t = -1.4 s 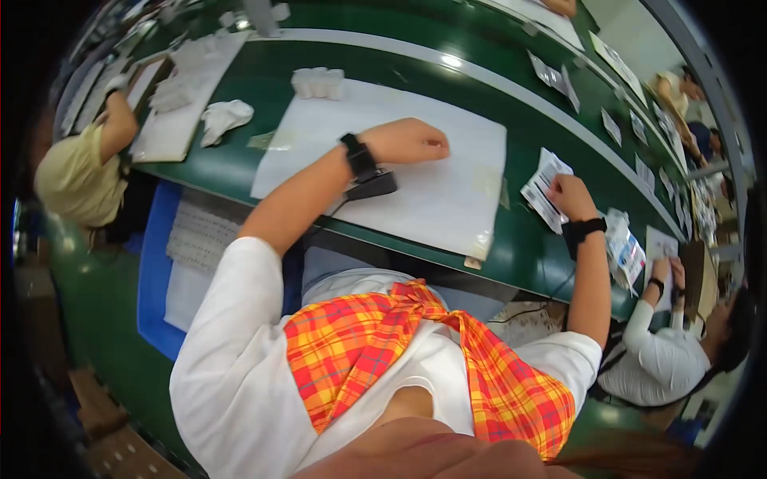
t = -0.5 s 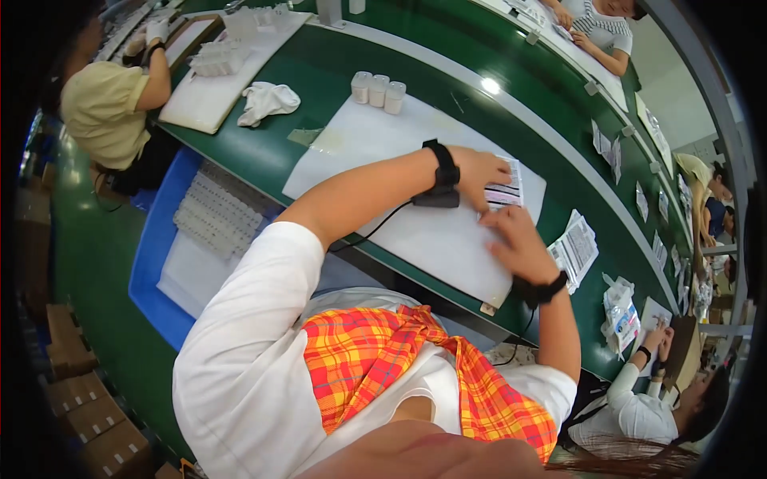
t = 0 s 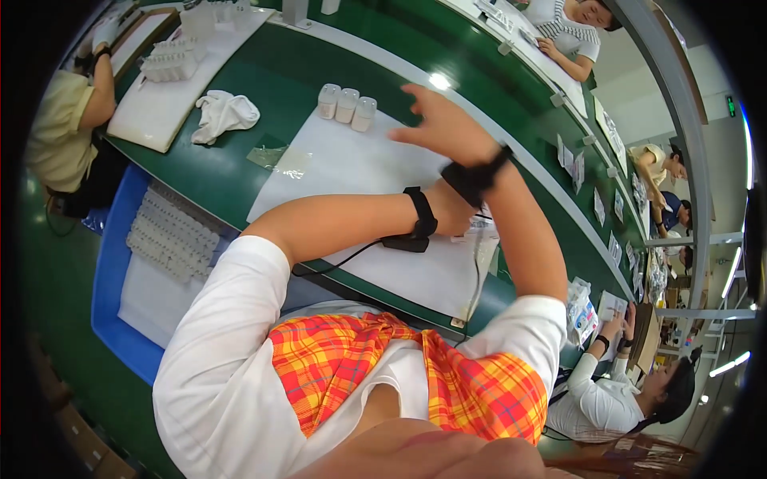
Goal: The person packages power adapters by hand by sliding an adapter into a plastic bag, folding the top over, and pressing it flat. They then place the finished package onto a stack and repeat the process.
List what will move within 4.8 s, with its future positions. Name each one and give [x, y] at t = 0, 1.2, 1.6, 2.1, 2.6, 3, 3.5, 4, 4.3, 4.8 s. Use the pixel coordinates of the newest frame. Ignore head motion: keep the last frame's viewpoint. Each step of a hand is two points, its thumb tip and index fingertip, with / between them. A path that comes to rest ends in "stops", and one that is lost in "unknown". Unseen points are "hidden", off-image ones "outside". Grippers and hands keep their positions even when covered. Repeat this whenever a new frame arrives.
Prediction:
printed plastic bag: [483, 225] [470, 212] [463, 216] [484, 213] [511, 202] [502, 198] [487, 222] [487, 217] [482, 228] [492, 230]
white power adapter: hidden [504, 193] [484, 198] [479, 201] [474, 204] [469, 207] hidden hidden hidden hidden
left hand: [473, 223]/[480, 209] [454, 213]/[472, 200] [452, 207]/[461, 195] [455, 212]/[478, 195] [481, 195]/[484, 183] [484, 179]/[479, 182] [450, 232]/[462, 228] [456, 232]/[472, 228] [449, 237]/[464, 226] [457, 228]/[477, 223]
right hand: [395, 133]/[408, 96] [494, 201]/[516, 185] [482, 217]/[496, 192] [471, 222]/[482, 210] [532, 214]/[520, 200] [499, 200]/[489, 202] [468, 257]/[461, 242] [459, 251]/[460, 245] [543, 336]/[545, 333] [529, 308]/[541, 294]

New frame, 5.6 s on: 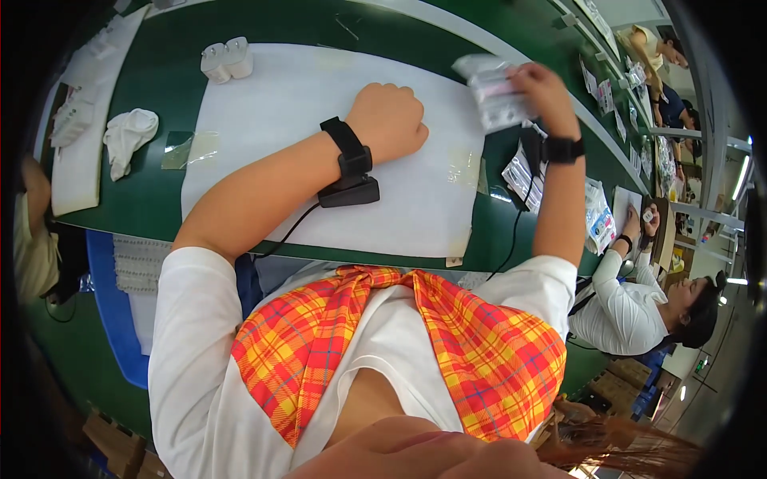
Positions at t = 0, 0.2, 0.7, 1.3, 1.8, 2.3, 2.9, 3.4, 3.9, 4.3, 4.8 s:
printed plastic bag: [495, 91] [600, 110] stops
printed plastic bag: [524, 176] [524, 176] [477, 125] [424, 126] [426, 113] [415, 99] [402, 90] [418, 100] [430, 103] [467, 118] [449, 82]
white power adapter: hidden hidden hidden hidden outside outside outside [452, 95] [430, 120] [426, 115] [419, 108]
left hand: [416, 127]/[402, 125] [411, 121]/[394, 122] [421, 89]/[436, 80] [397, 134]/[428, 101] [426, 138]/[426, 130] [428, 134]/[434, 124] [447, 126]/[453, 119] [425, 132]/[432, 114] [413, 118]/[427, 93] [435, 113]/[452, 87] [417, 67]/[420, 73]
right hand: [517, 75]/[520, 77] [552, 112]/[558, 106] [470, 140]/[461, 108] [428, 247]/[419, 194] outside outside outside [445, 104]/[457, 71] [429, 128]/[453, 99] [456, 112]/[455, 100] [447, 101]/[437, 107]

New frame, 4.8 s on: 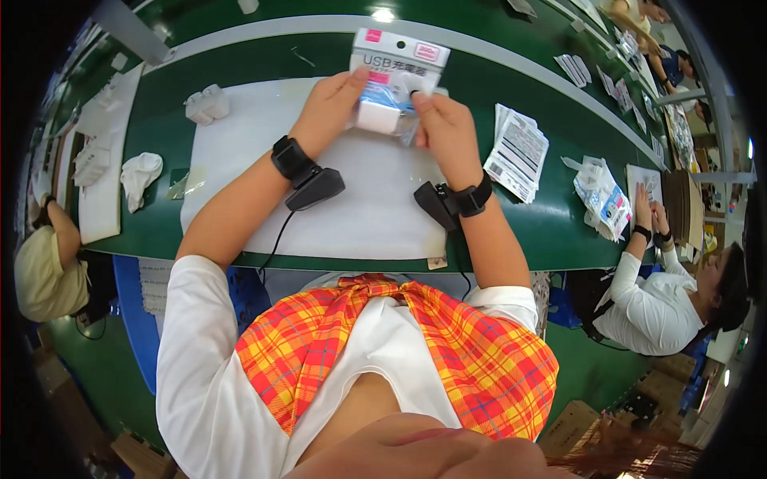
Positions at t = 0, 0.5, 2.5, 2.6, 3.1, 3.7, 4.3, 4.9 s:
printed plastic bag: [395, 84] [381, 121] [420, 62] [447, 17] [496, 6] stops
printed plastic bag: hidden hidden [461, 154] [461, 154] [479, 122] [349, 124] [357, 108] [363, 95]
white power adapter: hidden hidden hidden hidden hidden hidden outside [400, 152]
left hand: [371, 78]/[381, 83] [382, 134]/[398, 125] [390, 129]/[377, 111] [387, 123]/[374, 108] [381, 113]/[378, 99] [384, 140]/[389, 115] [430, 144]/[441, 121] [395, 115]/[408, 96]
right hand: [410, 104]/[405, 113] [429, 155]/[418, 143] [463, 60]/[462, 62] [498, 31]/[494, 35] [499, 150]/[503, 136] [420, 252]/[394, 219] outside [413, 157]/[421, 117]

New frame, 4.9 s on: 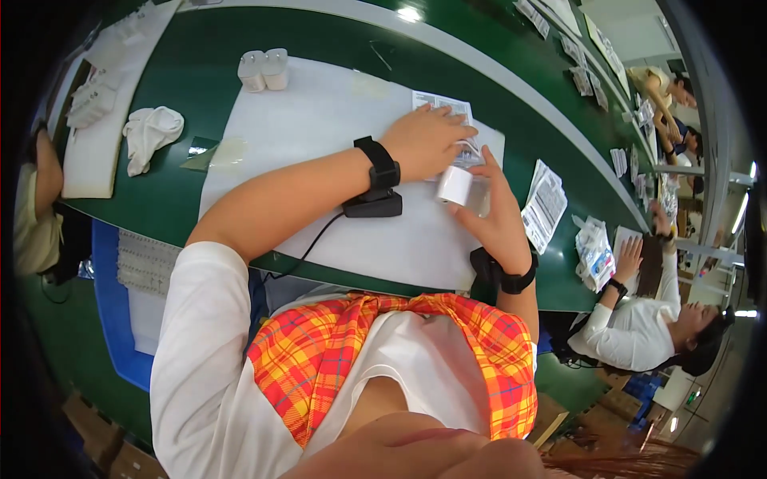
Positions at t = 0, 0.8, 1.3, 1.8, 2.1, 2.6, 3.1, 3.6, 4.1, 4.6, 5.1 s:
printed plastic bag: [453, 129] [545, 172] [528, 157] [480, 163] [490, 161] [493, 175] [484, 166] [618, 148] stops
printed plastic bag: hidden hidden hidden hidden hidden [555, 218] [555, 218] [555, 218] [486, 177] [456, 168] [468, 167]
white power adapter: [454, 186] [458, 166] [460, 154] hidden hidden hidden hidden hidden hidden hidden hidden
left hand: [455, 146]/[470, 130] [462, 130]/[473, 107] [465, 112]/[468, 115] [446, 164]/[461, 155] [451, 165]/[467, 156] [452, 169]/[457, 154] [444, 178]/[447, 145] [439, 154]/[436, 125] [468, 146]/[485, 127] [424, 171]/[450, 137] [449, 181]/[463, 153]
right hand: [465, 193]/[484, 160] [525, 153]/[514, 135] [496, 144]/[483, 142] [462, 186]/[457, 172] [465, 183]/[460, 177] [547, 332]/[549, 330] [487, 151]/[498, 147] [568, 168]/[569, 165] [474, 175]/[470, 154] [447, 270]/[434, 236] [497, 107]/[479, 84]

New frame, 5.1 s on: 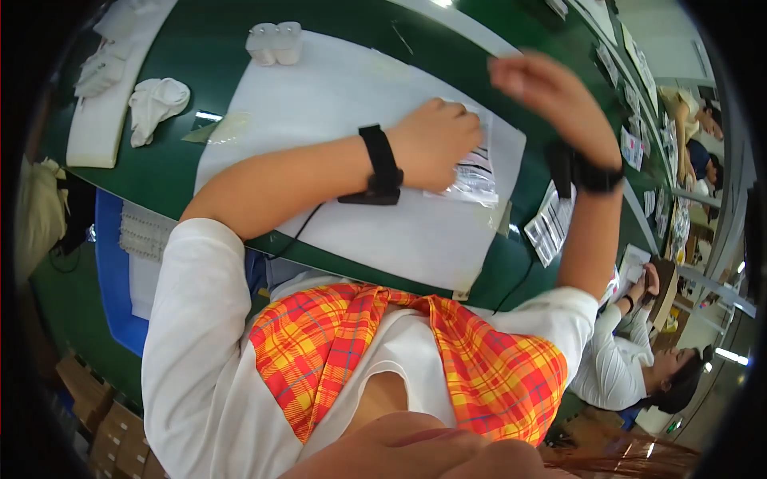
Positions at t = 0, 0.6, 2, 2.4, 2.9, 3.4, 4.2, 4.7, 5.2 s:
printed plastic bag: [472, 156] [492, 165] [495, 122] [484, 114] [478, 133] [481, 125] [485, 135] [476, 132] [607, 57]
white power adapter: hidden outside hidden [456, 140] hidden hidden hidden hidden hidden
left hand: [453, 167]/[471, 139] [479, 175]/[496, 148] [473, 151]/[489, 112] [477, 107]/[476, 97] [448, 117]/[458, 115] [440, 140]/[459, 129] [458, 153]/[477, 136] [451, 150]/[453, 123] [440, 116]/[443, 94]
right hand: [511, 96]/[494, 70] outside [537, 144]/[525, 130] [500, 133]/[487, 130] [503, 155]/[501, 138] [452, 164]/[452, 158] [550, 292]/[562, 282] [497, 131]/[506, 124] [578, 174]/[579, 165]

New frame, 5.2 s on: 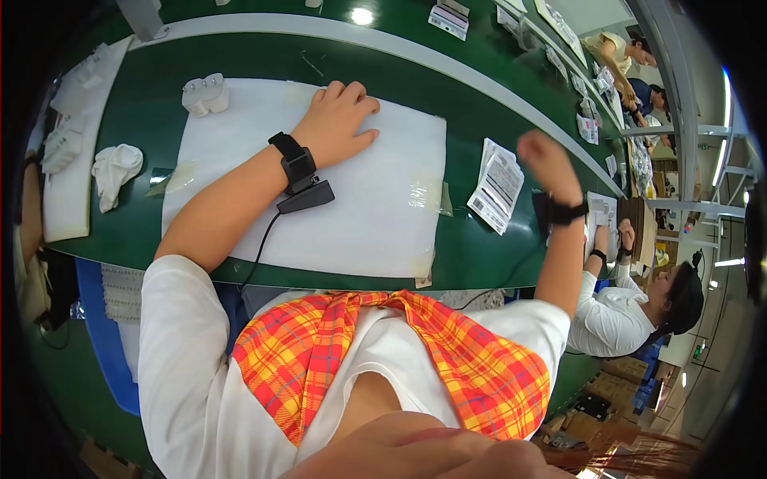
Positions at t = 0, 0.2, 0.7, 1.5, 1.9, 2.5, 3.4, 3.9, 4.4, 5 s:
printed plastic bag: [496, 186] [495, 190] [383, 169] [372, 154] [357, 133] [359, 128] [397, 141] [352, 141] [379, 141] [360, 160]
white power adapter: hidden hidden hidden hidden hidden [403, 12] [399, 77] [397, 128] hidden hidden
left hand: [371, 131]/[370, 110] [372, 130]/[375, 110] [385, 118]/[405, 114] [367, 156]/[389, 118] [390, 165]/[401, 144] [392, 161]/[405, 143] [405, 145]/[417, 103] [403, 117]/[399, 102] [398, 110]/[400, 111] [396, 146]/[405, 134]
right hand: [519, 153]/[519, 145] [499, 206]/[507, 195] [394, 155]/[389, 138] [405, 241]/[382, 210] [428, 90]/[408, 73] [414, 3]/outside [419, 131]/[420, 123] [435, 129]/[427, 120] [447, 137]/[440, 128] [405, 157]/[404, 152]

